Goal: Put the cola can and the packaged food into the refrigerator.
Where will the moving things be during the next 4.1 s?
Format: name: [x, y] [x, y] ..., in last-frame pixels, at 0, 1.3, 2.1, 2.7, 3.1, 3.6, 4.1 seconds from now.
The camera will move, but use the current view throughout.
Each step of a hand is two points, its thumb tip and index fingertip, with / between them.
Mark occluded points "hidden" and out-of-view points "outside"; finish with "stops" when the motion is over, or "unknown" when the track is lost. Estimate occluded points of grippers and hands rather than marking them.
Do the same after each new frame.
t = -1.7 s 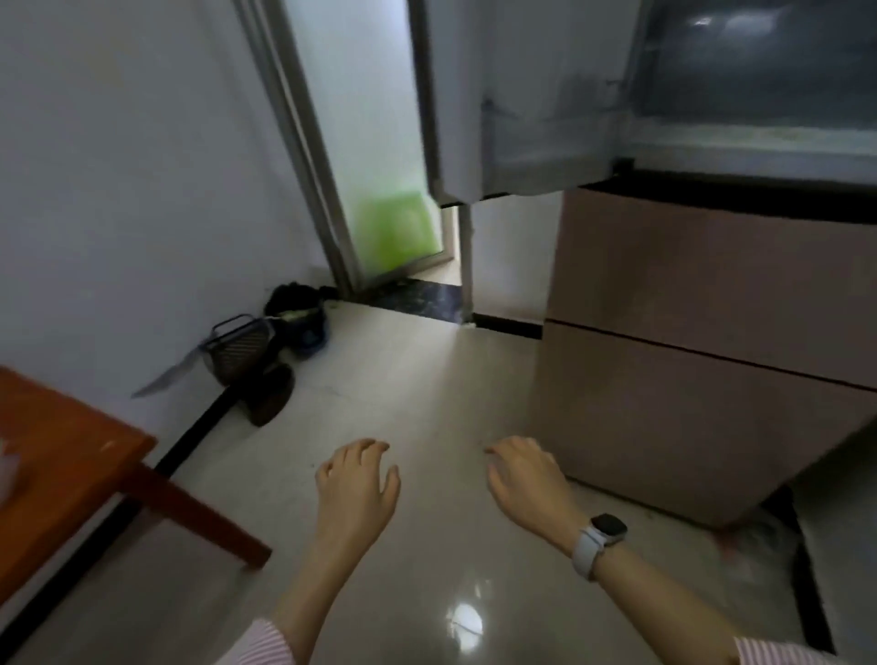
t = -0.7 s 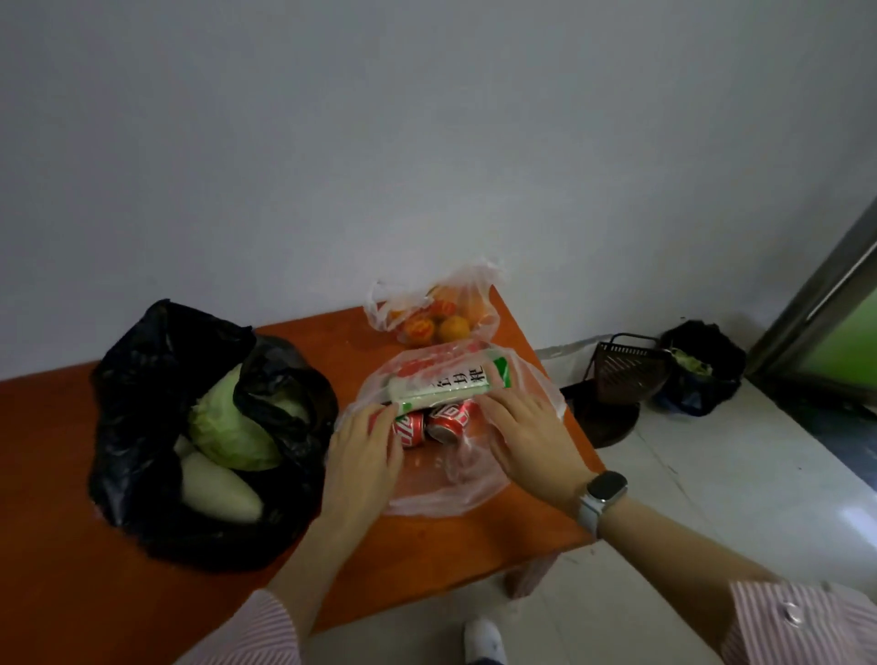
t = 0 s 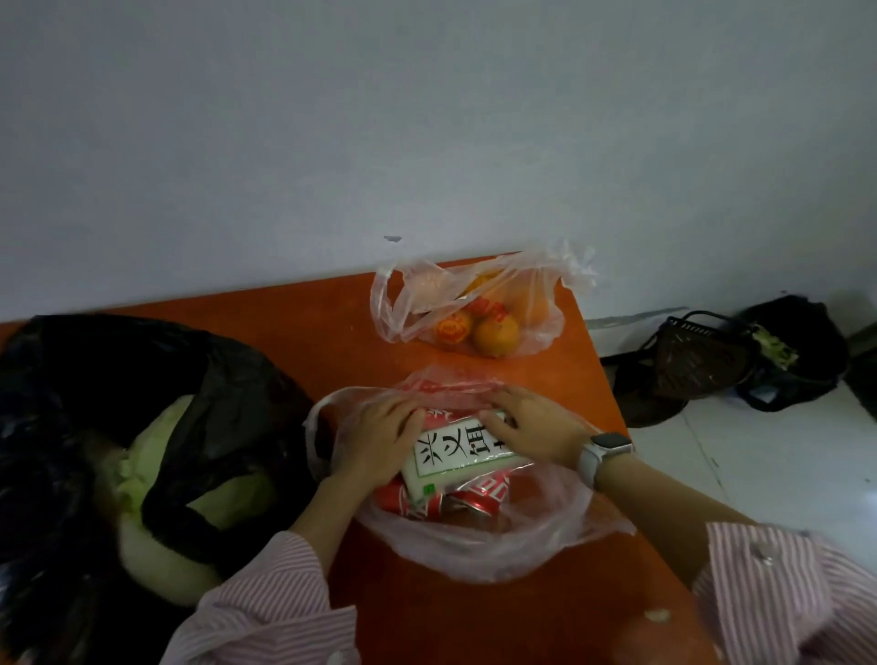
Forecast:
red cola can: hidden [430, 428] [383, 395] outside hidden hidden hidden
red cola can: [482, 494] [476, 465] [482, 398] outside hidden hidden hidden
white and green food packet: [463, 450] [473, 381] stops
translucent plastic grocery bag: [466, 487] [442, 474] stops
left hand: [420, 405]/[421, 400] [434, 448]/[434, 386] [408, 415]/[359, 359] outside unknown
right hand: [478, 410]/[476, 393] [486, 460]/[467, 430] [468, 440]/[493, 378] outside unknown

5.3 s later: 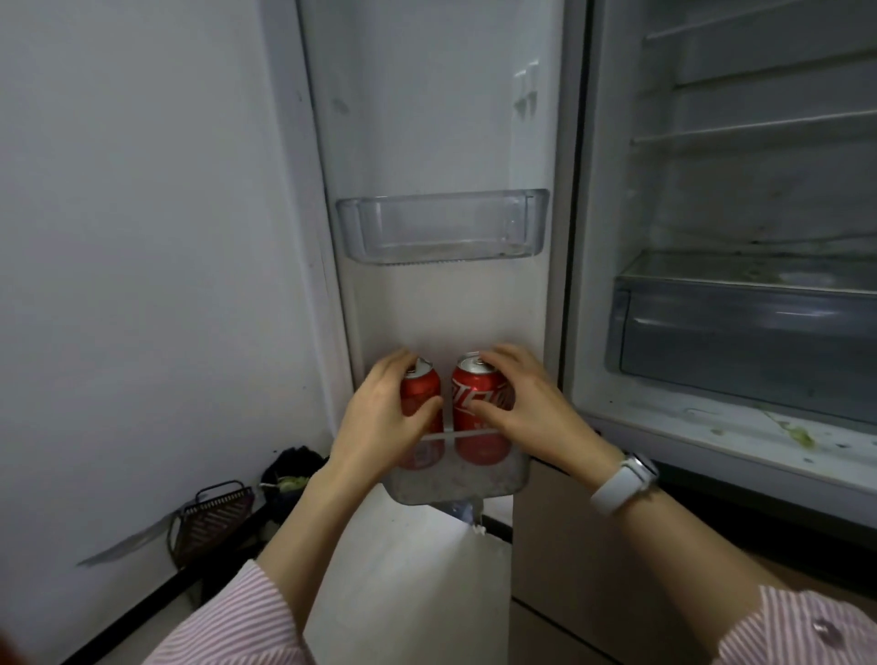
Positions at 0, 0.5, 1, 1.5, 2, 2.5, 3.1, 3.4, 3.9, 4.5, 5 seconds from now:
left hand: [436, 398]/[418, 351] [255, 478]/[249, 439] outside outside outside outside outside outside outside outside outside
right hand: [465, 402]/[475, 350] [331, 464]/[323, 425] outside outside outside outside outside outside outside outside outside

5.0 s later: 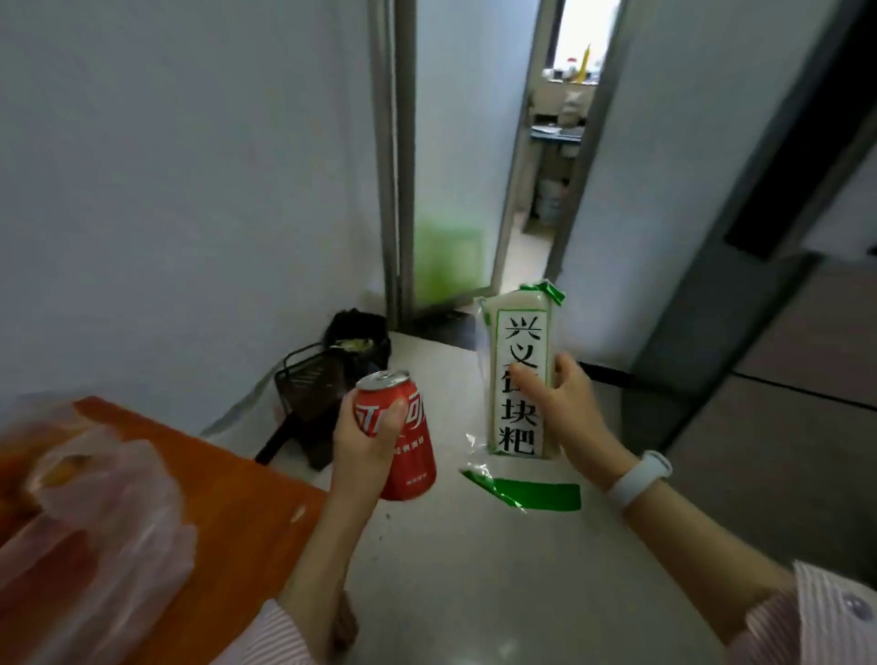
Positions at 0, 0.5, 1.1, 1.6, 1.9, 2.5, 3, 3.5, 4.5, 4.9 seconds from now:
red cola can: [396, 435] outside outside outside outside outside outside outside outside outside
white and green food packet: [521, 391] outside outside outside outside outside outside outside outside outside
left hand: [412, 398]/[384, 383] outside outside outside outside outside outside outside outside outside
right hand: [510, 365]/[523, 355] outside outside outside outside outside outside outside outside outside

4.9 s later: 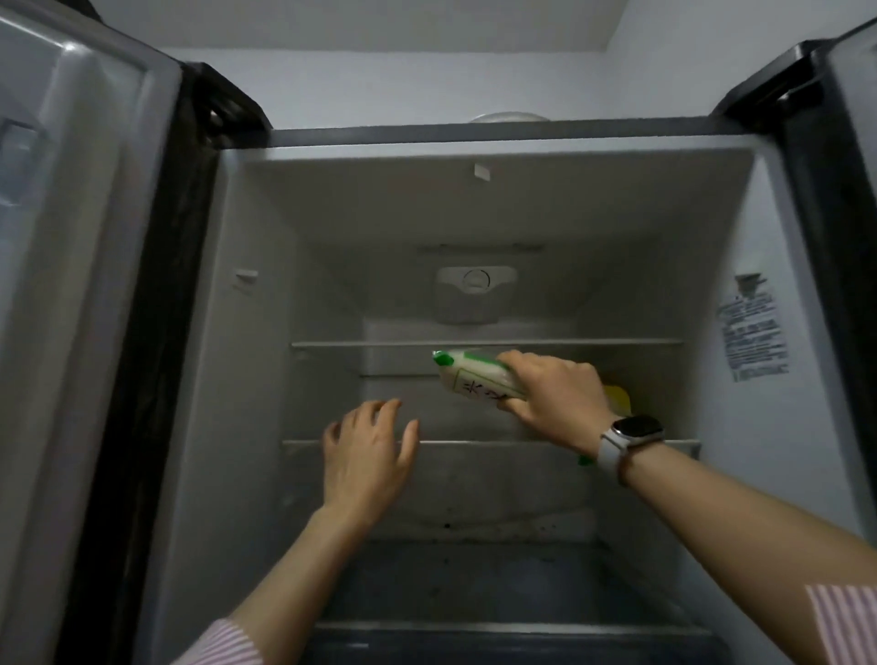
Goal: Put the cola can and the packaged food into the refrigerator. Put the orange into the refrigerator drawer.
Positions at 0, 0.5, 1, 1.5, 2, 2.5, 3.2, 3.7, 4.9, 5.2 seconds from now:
white and green food packet: [504, 388] [498, 410] [489, 426] [497, 421] [497, 421] hidden hidden hidden hidden hidden
left hand: [416, 415]/[398, 393] [401, 438]/[392, 435] [397, 435]/[389, 434] [402, 446]/[388, 437] outside/[395, 642] unknown
right hand: [495, 391]/[496, 353] [475, 411]/[475, 381] [486, 409]/[489, 411] [485, 409]/[496, 421] outside/[516, 624] unknown

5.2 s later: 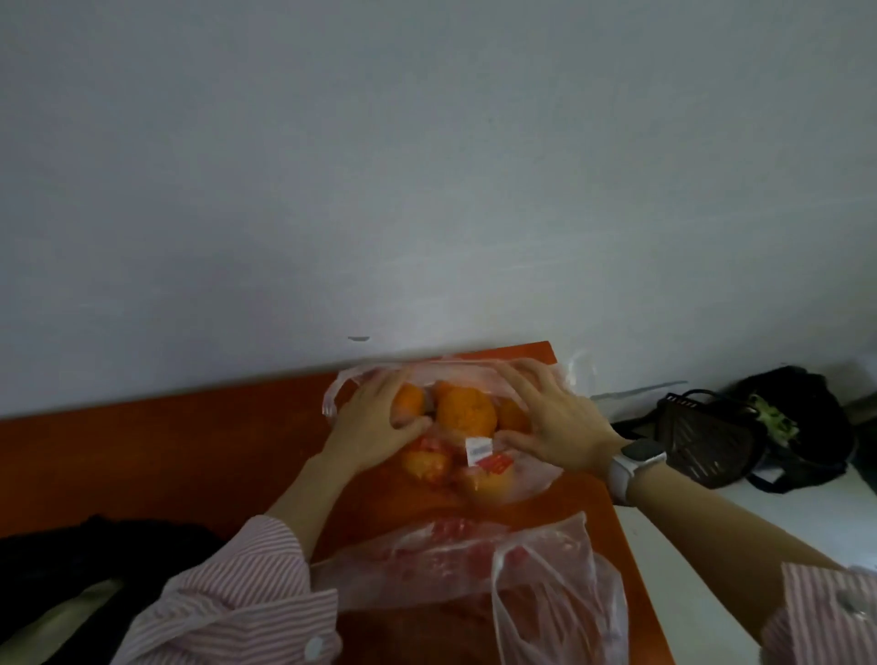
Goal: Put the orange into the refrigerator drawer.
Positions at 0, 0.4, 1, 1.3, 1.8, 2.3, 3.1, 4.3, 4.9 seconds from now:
small orange: [406, 403] [405, 406] [406, 400] [368, 399] [308, 448] outside hidden hidden hidden
large orange: [466, 413] [466, 413] [463, 410] [469, 407] [461, 429] outside hidden hidden hidden
left hand: [434, 421]/[408, 363] [426, 436]/[399, 373] [431, 416]/[407, 370] [358, 383]/[366, 382] [350, 443]/[324, 408] outside unknown
right hand: [492, 433]/[493, 361] [483, 446]/[480, 365] [447, 440]/[461, 379] [450, 430]/[470, 376] [450, 431]/[444, 372] outside unknown

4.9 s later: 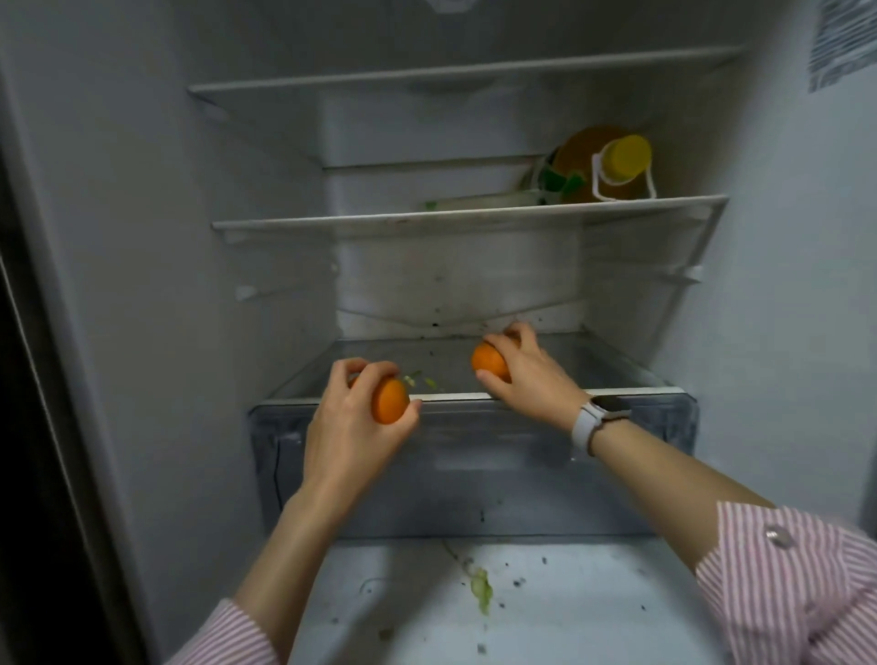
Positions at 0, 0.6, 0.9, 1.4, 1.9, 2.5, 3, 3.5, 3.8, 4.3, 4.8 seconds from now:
small orange: [388, 399] [368, 418] [338, 396] [351, 412] [379, 344] [415, 438] [419, 486] [404, 490] [404, 490] [404, 490] hidden
large orange: [492, 361] [500, 367] [500, 367] [500, 367] [501, 369] [529, 482] [500, 484] [513, 483] [513, 483] [513, 483] hidden
clear refrigerator drawer: [473, 469] [473, 469] [474, 501] [475, 581] [488, 564] [488, 564] [488, 564] [488, 564] [488, 564] [488, 564] hidden
left hand: [418, 397]/[396, 365] [405, 419]/[379, 383] [379, 397]/[352, 360] [402, 414]/[374, 368] [423, 355]/[400, 324] [434, 481]/[440, 435] [437, 508]/[442, 462] [449, 469]/[451, 438] [415, 389]/[416, 368] outside unknown
right hand: [475, 370]/[483, 333] [486, 431]/[508, 414] [474, 448]/[488, 414] [487, 534]/[514, 486] [474, 367]/[477, 334] [509, 488]/[495, 481] [494, 504]/[473, 457] [485, 469]/[474, 442] [479, 393]/[473, 393] outside unknown

